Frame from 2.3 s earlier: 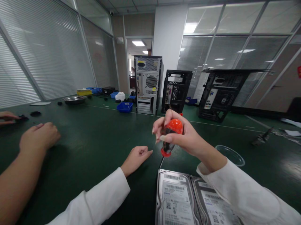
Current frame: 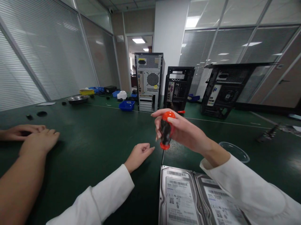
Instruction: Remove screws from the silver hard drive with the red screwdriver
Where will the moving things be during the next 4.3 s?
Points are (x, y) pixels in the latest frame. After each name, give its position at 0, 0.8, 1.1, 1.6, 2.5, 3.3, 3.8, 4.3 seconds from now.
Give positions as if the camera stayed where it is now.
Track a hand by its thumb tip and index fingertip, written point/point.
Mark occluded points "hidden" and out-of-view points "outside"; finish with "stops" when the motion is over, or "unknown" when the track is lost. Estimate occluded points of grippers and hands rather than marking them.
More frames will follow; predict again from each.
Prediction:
red and black screwdriver: (166, 136) (169, 140) (197, 117) (178, 148) (184, 159) (186, 163) stops
right hand: (167, 118)/(154, 118) (157, 133)/(164, 121) (192, 107)/(190, 99) (163, 147)/(163, 142) (182, 165)/(175, 153) (218, 163)/(222, 165) (221, 171)/(220, 170) (222, 169)/(222, 168)

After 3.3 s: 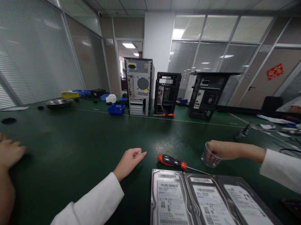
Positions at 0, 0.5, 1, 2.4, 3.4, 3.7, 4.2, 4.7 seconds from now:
right hand: (205, 162)/(208, 164) (207, 169)/(207, 168) (208, 167)/(209, 166) (157, 208)/(155, 211) (156, 210)/(156, 215) (160, 211)/(154, 214) (161, 210)/(149, 210) (157, 210)/(150, 207)

